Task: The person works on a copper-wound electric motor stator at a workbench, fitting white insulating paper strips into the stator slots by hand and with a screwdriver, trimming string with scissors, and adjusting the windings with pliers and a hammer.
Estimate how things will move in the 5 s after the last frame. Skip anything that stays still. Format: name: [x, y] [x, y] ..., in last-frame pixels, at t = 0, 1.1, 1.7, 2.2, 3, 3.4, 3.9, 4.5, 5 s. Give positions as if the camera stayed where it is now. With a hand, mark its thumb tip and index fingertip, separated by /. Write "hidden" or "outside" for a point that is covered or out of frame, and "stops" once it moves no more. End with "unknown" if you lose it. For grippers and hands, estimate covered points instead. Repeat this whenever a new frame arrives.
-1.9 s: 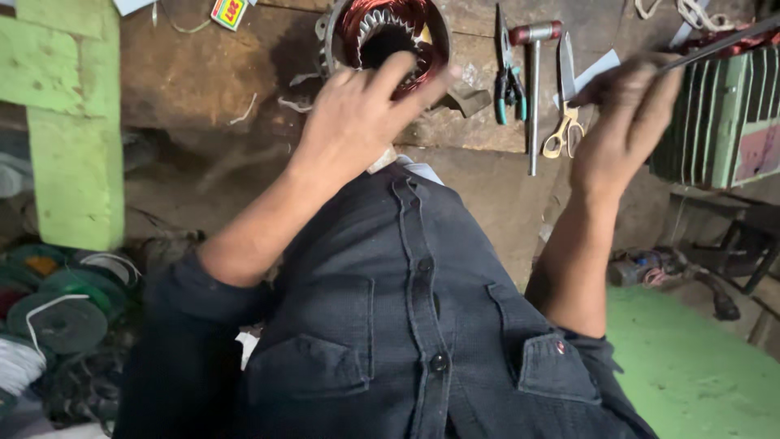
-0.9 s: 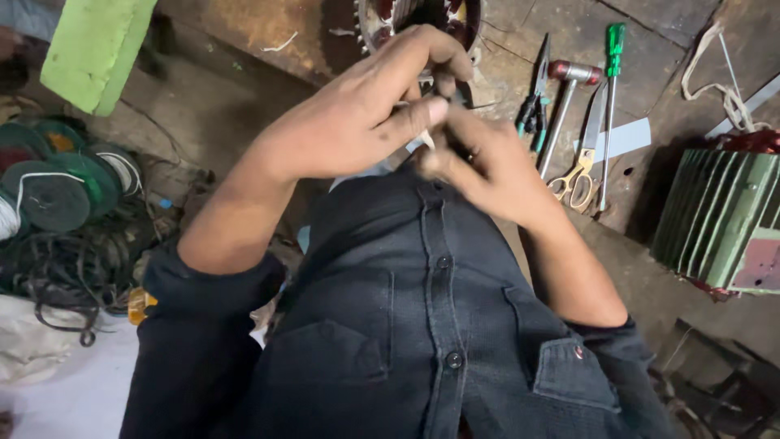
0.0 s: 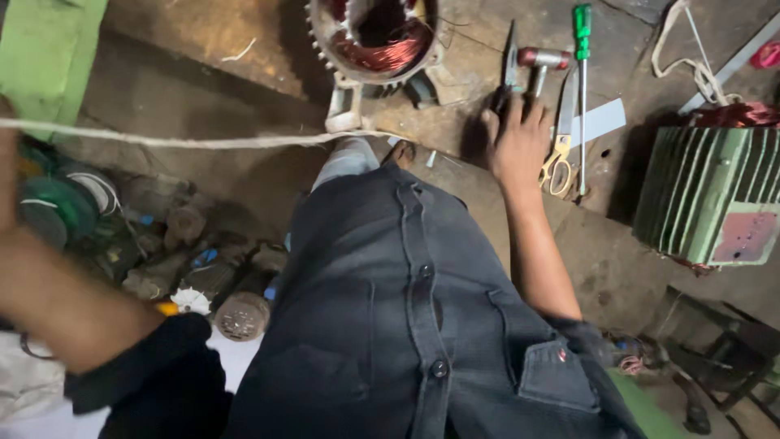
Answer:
long-nose pliers with teal and black handles: [508, 83] [434, 101] [420, 167] [423, 179] [440, 122] [421, 90] [447, 131] [444, 144] [516, 121]
white cotton string: [183, 141] [315, 83] [402, 119] [354, 47] hidden hidden [402, 93] [393, 79] [390, 54]
left hand: [74, 72]/[54, 43] [387, 68]/[395, 73] [355, 69]/[368, 72] outside/[325, 1] [387, 62]/[395, 70] [391, 59]/[394, 68] [388, 53]/[392, 59] [376, 72]/[398, 58] [382, 60]/[375, 55]
right hand: [489, 120]/[509, 101] [483, 142]/[454, 94] [444, 201]/[440, 157] [430, 213]/[441, 176] [470, 161]/[454, 116] [462, 126]/[439, 79] [484, 160]/[463, 125] [441, 162]/[447, 125] [507, 139]/[525, 113]

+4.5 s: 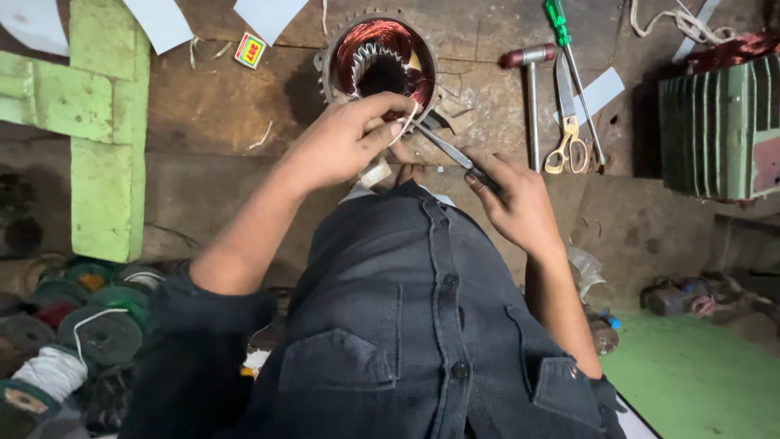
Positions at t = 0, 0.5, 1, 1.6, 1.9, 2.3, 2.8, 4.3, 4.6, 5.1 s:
long-nose pliers with teal and black handles: [469, 166] [523, 119] [492, 115] stops
red-headed mallet with steel handle: [531, 100] [531, 100] [531, 100] [531, 100] [531, 100] [531, 100] [542, 90] [477, 65] [494, 75] [459, 54]
white cotton string: [406, 122] [410, 117] [415, 129] [417, 138] [412, 134] [435, 130] [438, 131] [347, 86] stops
left hand: [397, 128]/[412, 109] [402, 118]/[395, 116] [410, 119]/[401, 117] [359, 109]/[356, 99] [390, 73]/[372, 86] [383, 61]/[363, 62] [382, 121]/[381, 110] [366, 156]/[356, 157] stops
right hand: [471, 183]/[468, 149] [521, 139]/[530, 111] [411, 146]/[420, 131] [439, 198]/[442, 190] [404, 189]/[421, 179] [484, 167]/[485, 160] [536, 110]/[546, 75] [493, 176]/[490, 146] [486, 182]/[481, 172] [471, 144]/[483, 112]

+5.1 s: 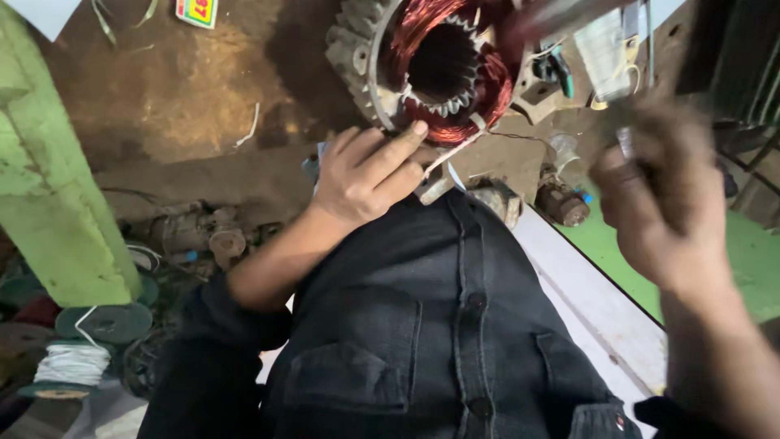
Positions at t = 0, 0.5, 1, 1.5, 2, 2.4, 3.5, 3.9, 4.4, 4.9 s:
copper-wound motor stator in round grey housing: [439, 67] [439, 59] [429, 62] [420, 51] [412, 25] [420, 27] stops
red-headed mallet with steel handle: [600, 61] [496, 110] [570, 110] [603, 62] outside [572, 18] stops
white cotton string: [453, 151] [453, 151] [453, 151] [453, 151] [453, 151] [500, 112] [521, 146] [524, 206] [513, 188] [500, 197]
left hand: [420, 161]/[407, 169] [420, 158]/[415, 161] [412, 157]/[407, 153] [424, 127]/[415, 123] [420, 91]/[412, 67] [397, 72]/[394, 56] unknown
right hand: [582, 165]/[600, 121] [544, 185]/[546, 151] [582, 198]/[578, 134] [630, 122]/[623, 60] [559, 32]/outside [468, 85]/[480, 66] [438, 149]/[456, 136] [475, 188]/[475, 169] [461, 88]/[452, 66] [451, 120]/[466, 99]

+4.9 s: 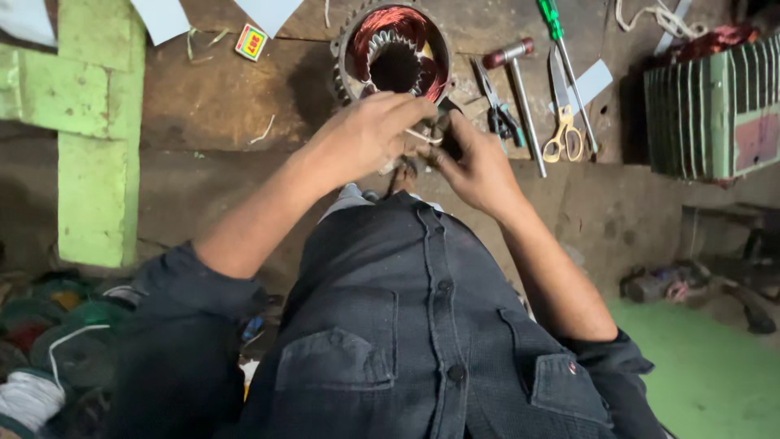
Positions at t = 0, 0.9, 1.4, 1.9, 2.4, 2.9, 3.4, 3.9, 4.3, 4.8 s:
copper-wound motor stator in round grey housing: [391, 59] [391, 59] [391, 59] [391, 59] [391, 59] [391, 59] [391, 59] [391, 59] [394, 67] [403, 25]
gold-handled scissors: [564, 113] [564, 113] [564, 113] [554, 121] [558, 132] [450, 116] [506, 107] [567, 113] stops
white cotton string: [423, 135] [382, 113] [432, 96] [435, 110] [457, 145] [481, 178] [442, 191] [329, 154] [374, 128] [422, 101]
left hand: [423, 144]/[428, 116] [374, 140]/[355, 131] [385, 135]/[382, 122] [373, 132]/[367, 126] [383, 155]/[373, 158] [423, 164]/[412, 164] [380, 178]/[363, 173] [369, 124]/[376, 94] [369, 120]/[381, 94] [410, 66]/[412, 45]
right hand: [424, 154]/[437, 139] [466, 128]/[463, 129] [440, 154]/[451, 143] [546, 154]/[568, 135] [547, 168]/[551, 162] [453, 162]/[477, 126] [517, 144]/[525, 136] [555, 127]/[569, 109] [449, 121]/[461, 91] outside

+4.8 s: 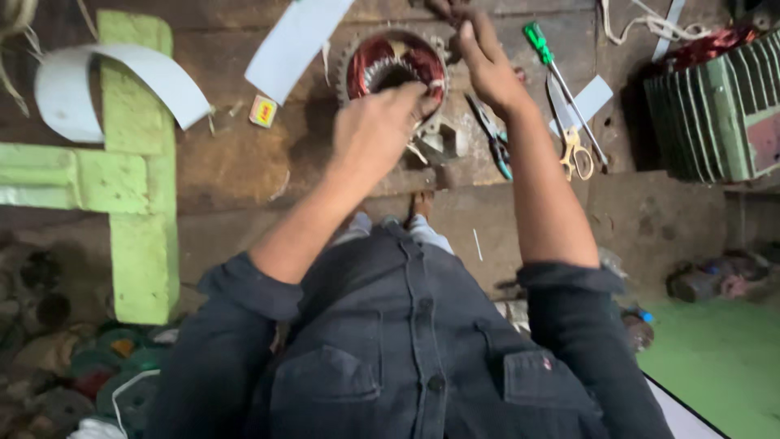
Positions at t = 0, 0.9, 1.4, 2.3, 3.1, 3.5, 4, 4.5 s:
copper-wound motor stator in round grey housing: [394, 80] [398, 134] [434, 128] [441, 130] [435, 131] stops
long green-handled screwdriver: [565, 93] [565, 93] [565, 93] [565, 75] [706, 158] [630, 143] [646, 187] [619, 177]
white cotton string: [417, 151] [377, 202] [427, 208] [427, 188] hidden hidden hidden hidden
left hand: [407, 111]/[406, 92] [351, 153]/[342, 134] [410, 187]/[417, 156] [427, 169]/[429, 153] [431, 176]/[430, 154] [440, 182]/[440, 159] [442, 181]/[437, 160] [437, 181]/[445, 153]
right hand: [468, 36]/[465, 20] [445, 46]/[451, 5] [644, 57]/[626, 50] [555, 75]/[564, 71] [605, 146]/[616, 140] [558, 142]/[562, 139] [571, 169]/[570, 167] [535, 161]/[535, 162]

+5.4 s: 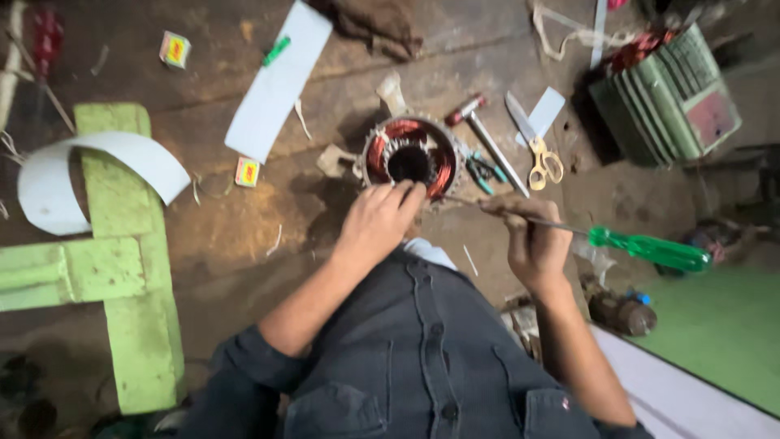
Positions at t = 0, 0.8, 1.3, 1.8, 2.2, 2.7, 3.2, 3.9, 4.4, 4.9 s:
long green-handled screwdriver: [579, 230] [453, 123] [518, 131] [504, 115] stops
long-nose pliers with teal and black handles: [479, 166] [479, 166] [479, 166] [479, 166] [479, 166] [479, 166] [479, 166] [500, 169] [508, 195] [480, 176]
white cotton string: hidden hidden [380, 227] [501, 205] [488, 231] [458, 241] [441, 267] [413, 169] [385, 138] hidden
left hand: [412, 215]/[420, 184] [398, 195]/[413, 166] [385, 232]/[369, 222] [475, 226]/[471, 216] [446, 260]/[433, 252] [362, 317]/[342, 311] [452, 263]/[445, 248] [406, 169]/[409, 165] [418, 180]/[430, 163] [415, 181]/[433, 164]
right hand: [499, 205]/[500, 203] [456, 153]/[455, 135] [516, 131]/[522, 125] [501, 178]/[488, 156] [544, 200]/[545, 197] [555, 179]/[555, 180] [494, 220]/[495, 213] [504, 181]/[504, 162] [545, 202]/[513, 182] [518, 168]/[491, 156]

